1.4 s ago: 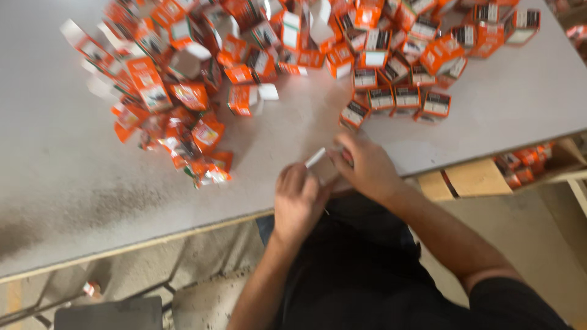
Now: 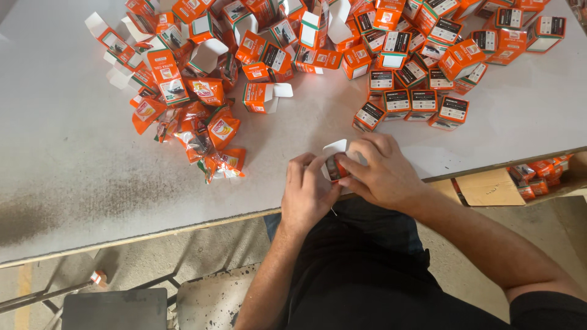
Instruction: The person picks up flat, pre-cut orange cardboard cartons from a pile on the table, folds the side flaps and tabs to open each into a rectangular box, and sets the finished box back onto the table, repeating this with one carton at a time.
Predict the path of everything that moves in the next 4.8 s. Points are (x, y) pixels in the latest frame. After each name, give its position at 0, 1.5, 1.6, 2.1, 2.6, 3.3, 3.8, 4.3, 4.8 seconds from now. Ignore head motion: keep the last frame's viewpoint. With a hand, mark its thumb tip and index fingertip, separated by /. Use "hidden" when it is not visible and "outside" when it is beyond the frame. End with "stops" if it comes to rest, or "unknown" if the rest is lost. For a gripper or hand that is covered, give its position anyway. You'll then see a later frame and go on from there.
orange cardboard carton: (337, 165) (336, 167) (337, 167) (420, 53) stops
orange cardboard carton: (260, 97) (260, 97) (260, 97) (260, 97) (257, 74) (335, 177) (327, 166) stops
orange plastic pouch: (229, 162) (229, 162) (229, 162) (265, 163) (329, 173) (355, 160) (366, 158) (329, 167) (329, 166)
left hand: (336, 182)/(321, 155) (339, 184)/(331, 175) (335, 188)/(332, 184) (258, 175)/(264, 160) (261, 101)/(278, 63) (320, 196)/(315, 193) (326, 181)/(320, 152) (329, 185)/(326, 152) (331, 183)/(314, 167)
right hand: (344, 181)/(341, 157) (341, 185)/(338, 173) (344, 190)/(340, 176) (389, 108)/(399, 87) (321, 179)/(324, 169) (344, 158)/(349, 151) (362, 174)/(372, 144) (338, 174)/(334, 158) (335, 181)/(331, 158)

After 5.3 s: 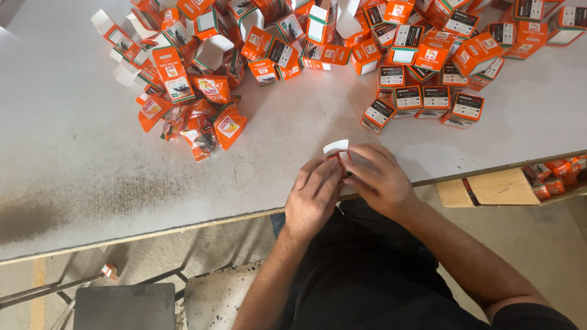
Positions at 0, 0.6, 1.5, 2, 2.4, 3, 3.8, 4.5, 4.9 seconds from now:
orange cardboard carton: (338, 162) (339, 169) (338, 167) (366, 150) (427, 74) stops
orange cardboard carton: (263, 72) (263, 72) (263, 72) (263, 72) (263, 72) (268, 68) (334, 155) (337, 167) (336, 164)
orange plastic pouch: (228, 126) (228, 126) (228, 126) (228, 126) (294, 137) (341, 168) (373, 171) (367, 165) (383, 154)
left hand: (341, 184)/(342, 166) (337, 184)/(321, 168) (338, 183)/(331, 168) (295, 165)/(297, 146) (299, 144)/(288, 131) (288, 53)/(274, 48) (323, 180)/(335, 154) (339, 184)/(319, 174) (342, 181)/(328, 151)
right hand: (348, 181)/(349, 158) (344, 186)/(338, 167) (350, 179)/(348, 167) (363, 169)/(361, 158) (371, 148)/(376, 121) (340, 172)/(336, 164) (352, 172)/(352, 168) (352, 162)/(355, 152) (371, 177)/(367, 151)

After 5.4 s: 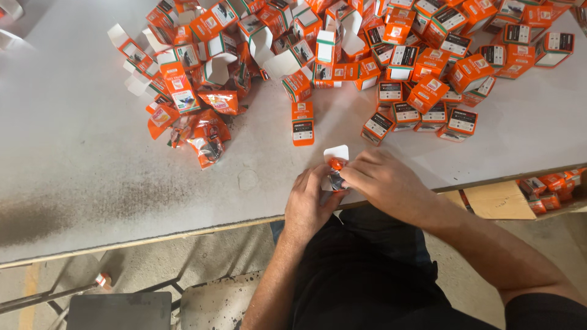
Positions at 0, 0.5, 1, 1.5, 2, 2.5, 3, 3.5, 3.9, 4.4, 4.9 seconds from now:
orange cardboard carton: (337, 174) (343, 177) (336, 173) (342, 181) (341, 177) (473, 89) (472, 94) stops
orange carton with black label: (303, 123) (303, 123) (303, 123) (303, 123) (303, 123) (303, 123) (303, 123) (319, 152) (343, 179) (338, 169) (343, 167)
orange plastic pouch: (208, 145) (208, 145) (208, 145) (208, 145) (208, 145) (207, 132) (378, 200) (380, 173) (371, 169) (380, 159) (346, 169)
left hand: (346, 194)/(330, 166) (343, 195)/(331, 171) (344, 193)/(340, 180) (338, 196)/(325, 182) (340, 198)/(338, 190) (224, 146)/(209, 127) (342, 207)/(355, 191) (319, 155)/(318, 148) (335, 178)/(322, 167) (344, 188)/(330, 163) (349, 187)/(334, 158)
right hand: (350, 187)/(346, 176) (347, 192)/(349, 172) (347, 195)/(342, 173) (347, 198)/(344, 177) (347, 201)/(342, 181) (471, 109)/(479, 91) (359, 184)/(354, 166) (358, 174)/(364, 156) (356, 167)/(357, 152) (375, 170)/(386, 138) (354, 182)/(342, 162)

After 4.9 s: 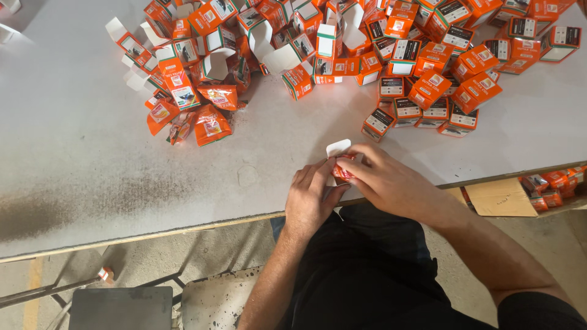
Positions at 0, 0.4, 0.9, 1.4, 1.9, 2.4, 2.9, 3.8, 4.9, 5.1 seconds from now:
orange carton with black label: (341, 168) (344, 172) (346, 169) (342, 168) (342, 179) (343, 179) (346, 178) (450, 89) stops
orange cardboard carton: (327, 41) (327, 41) (327, 41) (327, 41) (327, 41) (327, 41) (327, 41) (327, 41) (324, 162) (328, 165)
orange plastic pouch: (212, 126) (212, 126) (212, 126) (212, 126) (212, 126) (212, 126) (212, 126) (324, 166) (360, 165) (366, 172)
left hand: (348, 187)/(333, 158) (349, 191)/(338, 167) (344, 192)/(340, 175) (342, 190)/(340, 177) (338, 189)/(324, 180) (345, 193)/(328, 181) (335, 197)/(334, 183) (309, 179)/(316, 165) (322, 183)/(316, 151) (325, 187)/(323, 167)
right hand: (353, 183)/(340, 162) (356, 174)/(348, 169) (355, 189)/(348, 166) (354, 188)/(351, 174) (349, 196)/(340, 177) (347, 187)/(346, 174) (354, 193)/(349, 181) (325, 192)/(323, 158) (345, 156)/(352, 122) (344, 167)/(348, 148)

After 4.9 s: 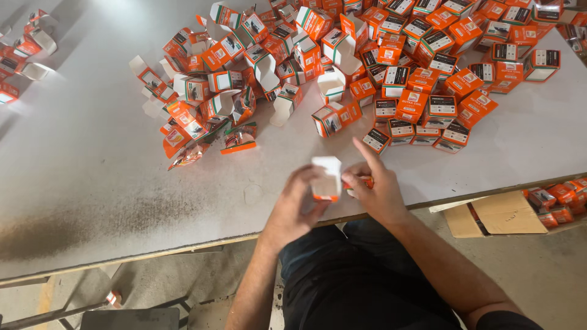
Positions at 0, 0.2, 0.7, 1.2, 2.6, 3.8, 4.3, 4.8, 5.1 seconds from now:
orange cardboard carton: (326, 181) (330, 183) (329, 177) (331, 187) (334, 182) (336, 188) (332, 190) (334, 195) (365, 194)
orange plastic pouch: (360, 182) (366, 189) (377, 187) (390, 185) (338, 183) hidden hidden hidden hidden
left hand: (324, 200)/(318, 170) (328, 204)/(325, 184) (329, 205)/(321, 182) (339, 200)/(326, 184) (335, 200)/(330, 189) (336, 207)/(327, 188) (328, 204)/(327, 198) (332, 214)/(329, 209) (322, 196)/(324, 180)
right hand: (346, 174)/(351, 143) (345, 185)/(349, 166) (342, 175)/(344, 164) (374, 197)/(392, 166) (342, 192)/(345, 171) (342, 199)/(336, 188) (342, 211)/(332, 191) (346, 211)/(339, 200) (373, 210)/(367, 198)

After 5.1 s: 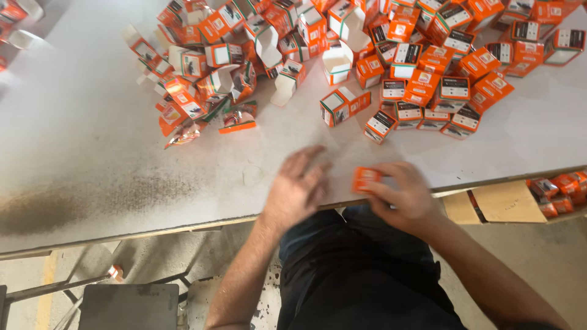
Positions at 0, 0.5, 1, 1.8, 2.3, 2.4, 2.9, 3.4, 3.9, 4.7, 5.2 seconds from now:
orange cardboard carton: (367, 180) (450, 140) stops
orange cardboard carton: (344, 105) (344, 105) (349, 103) (339, 172) (336, 169) (335, 173) (338, 168) (337, 170) (342, 169) (342, 170) (340, 175)
orange plastic pouch: (238, 118) (320, 164) (336, 166) (362, 170) (369, 179) (370, 180) (377, 189) (339, 172) (345, 173) (343, 171) hidden
left hand: (323, 180)/(326, 164) (314, 167)/(306, 159) (332, 117)/(360, 106) (330, 189)/(329, 159) (338, 189)/(325, 176) (347, 201)/(326, 182) (344, 185)/(329, 154) (340, 193)/(335, 155) (346, 188)/(340, 158) (342, 188)/(337, 175) (340, 190)/(325, 177)
right hand: (374, 196)/(369, 183) (340, 207)/(341, 172) (334, 187)/(330, 174) (345, 165)/(346, 156) (351, 161)/(354, 158) (348, 164)/(356, 164) (377, 199)/(384, 158) (351, 196)/(326, 179) (353, 178)/(349, 162) (351, 190)/(347, 166) (344, 196)/(340, 171)

